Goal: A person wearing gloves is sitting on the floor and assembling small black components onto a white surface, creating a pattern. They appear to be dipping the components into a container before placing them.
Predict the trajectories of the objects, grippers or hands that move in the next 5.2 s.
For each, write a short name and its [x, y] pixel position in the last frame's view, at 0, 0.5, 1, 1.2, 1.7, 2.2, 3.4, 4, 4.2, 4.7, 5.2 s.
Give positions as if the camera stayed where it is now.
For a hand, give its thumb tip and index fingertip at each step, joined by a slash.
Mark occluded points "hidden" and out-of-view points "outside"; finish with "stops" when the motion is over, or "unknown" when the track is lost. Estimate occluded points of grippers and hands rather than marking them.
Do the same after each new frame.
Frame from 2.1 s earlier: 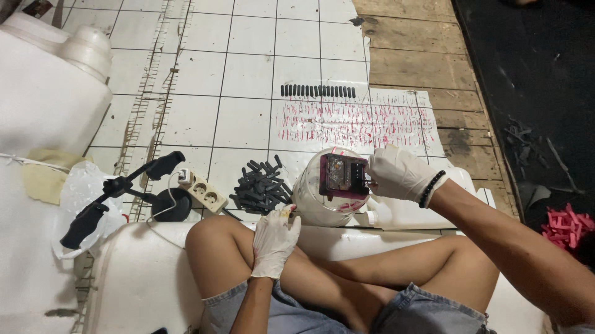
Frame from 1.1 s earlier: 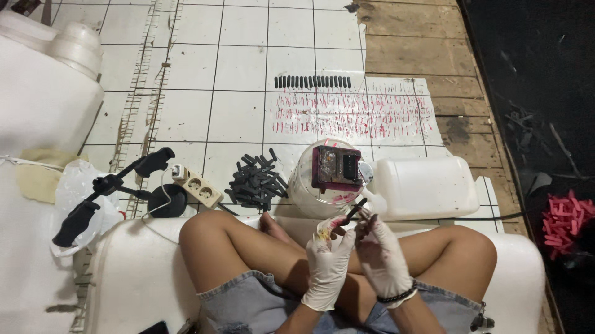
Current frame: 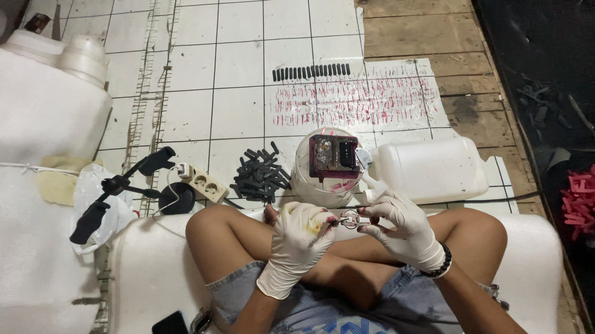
white clothespin clip: [353, 220] [351, 220] [366, 167] [357, 153] [363, 155] [362, 157] [390, 125] [361, 64] [357, 63] [357, 69] [357, 69]
small black strip: [336, 221] [336, 223] [354, 169] [345, 154] [352, 158] [354, 161] [380, 128] [354, 65] [352, 65] [353, 70] [353, 70]
left hand: [332, 222]/[332, 220] [335, 225]/[333, 219] [297, 210]/[293, 199] [293, 219]/[292, 211] [294, 218]/[292, 210] [295, 218]/[293, 210] [275, 168]/[278, 163] [262, 137]/[266, 134] [261, 139]/[264, 135] stops
right hand: [356, 224]/[362, 216] [354, 224]/[358, 213] [369, 168]/[369, 159] [361, 158]/[362, 147] [366, 160]/[366, 148] [364, 161]/[369, 152] [393, 122]/[393, 125] [360, 61]/[375, 65] [356, 59]/[371, 61] [355, 63]/[362, 68] [355, 63]/[362, 68]

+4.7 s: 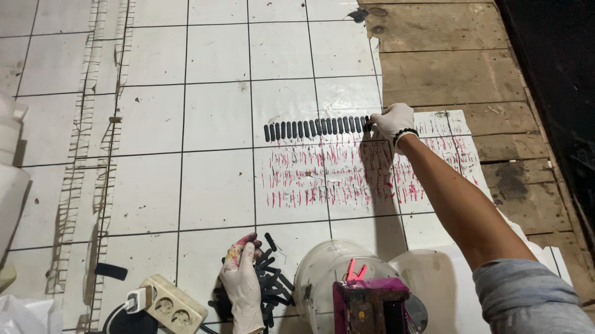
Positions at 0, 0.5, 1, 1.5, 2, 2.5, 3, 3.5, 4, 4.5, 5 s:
white clothespin clip: [374, 122] [373, 122] [375, 117] [475, 216] outside outside outside outside outside outside outside
small black strip: hidden hidden hidden hidden hidden hidden [285, 308] outside outside outside outside
left hand: [248, 245]/[252, 236] [248, 245]/[252, 237] [248, 243]/[253, 234] [248, 247]/[253, 239] [262, 265]/[256, 257] [267, 262]/[264, 257] [286, 318]/[289, 301] outside outside outside outside
right hand: [371, 116]/[380, 122] [371, 115]/[379, 121] [375, 111]/[387, 123] [487, 218]/[483, 210] outside outside outside outside outside outside outside

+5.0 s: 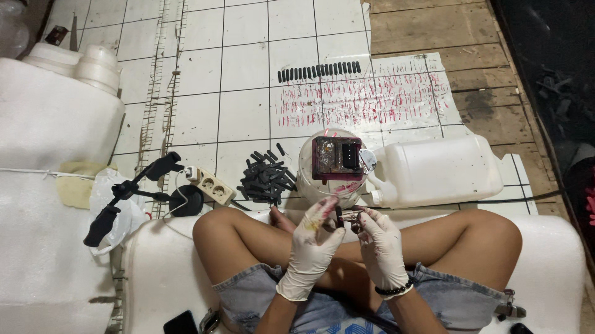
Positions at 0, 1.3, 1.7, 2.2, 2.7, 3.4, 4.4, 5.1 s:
white clothespin clip: [351, 216] [361, 153] [362, 154] [362, 154] [358, 149] [367, 214] [383, 226] [370, 229]
small black strip: [339, 217] [351, 156] [353, 156] [352, 156] [348, 155] [360, 205] [350, 222] [351, 233]
left hand: [342, 227]/[334, 201] [299, 202]/[298, 190] [299, 202]/[297, 191] [298, 204]/[297, 192] [300, 205]/[299, 194] [357, 222]/[349, 210] [345, 224]/[339, 220] [352, 231]/[346, 227]
right hand: [362, 217]/[360, 208] [364, 157]/[365, 143] [363, 156]/[362, 147] [366, 157]/[364, 151] [357, 158]/[359, 150] [373, 222]/[364, 209] [392, 239]/[398, 222] [378, 236]/[377, 217]

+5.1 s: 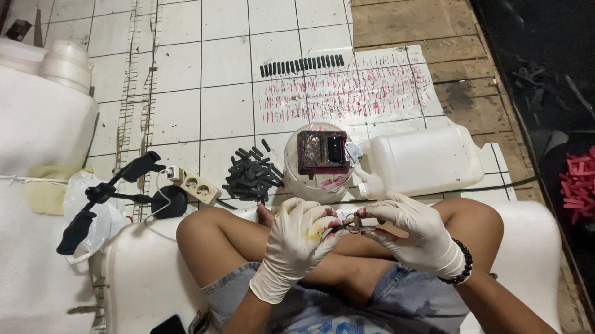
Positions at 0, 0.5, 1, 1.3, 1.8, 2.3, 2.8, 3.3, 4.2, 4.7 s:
white clothespin clip: [358, 223] [364, 161] [346, 149] [351, 153] [349, 150] [352, 152] [366, 145] [381, 112] [351, 55] [351, 55]
small black strip: [338, 227] [351, 162] [334, 151] [339, 155] [339, 152] [341, 153] [359, 151] [370, 108] [345, 55] [346, 56]
left hand: [339, 226]/[334, 221] [287, 210]/[279, 193] [283, 214]/[279, 201] [283, 214]/[278, 202] [283, 215]/[279, 202] [284, 215]/[278, 202] [283, 214]/[277, 200] [254, 160]/[251, 149] [248, 143]/[247, 140] [247, 142]/[247, 138]
right hand: [366, 230]/[364, 210] [368, 167]/[373, 149] [351, 158]/[354, 143] [355, 157]/[357, 145] [354, 154]/[354, 143] [360, 152]/[353, 145] [367, 139]/[364, 137] [388, 104]/[385, 103] [354, 49]/[352, 54] [352, 50]/[350, 52]

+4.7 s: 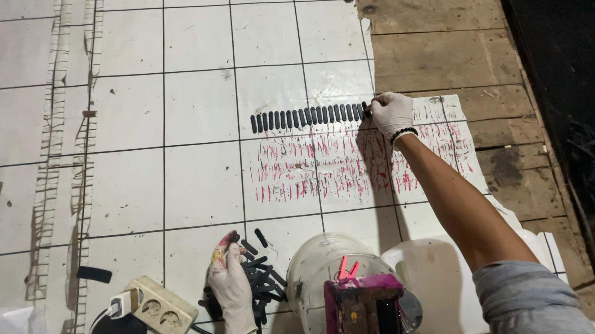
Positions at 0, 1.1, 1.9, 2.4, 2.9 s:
white clothespin clip: [371, 108] [486, 318] outside outside outside
small black strip: hidden hidden [233, 290] outside outside
left hand: [232, 247]/[231, 235] [218, 268]/[221, 267] [248, 290]/[242, 284] outside outside
right hand: [374, 102]/[370, 102] outside/[503, 299] outside outside outside

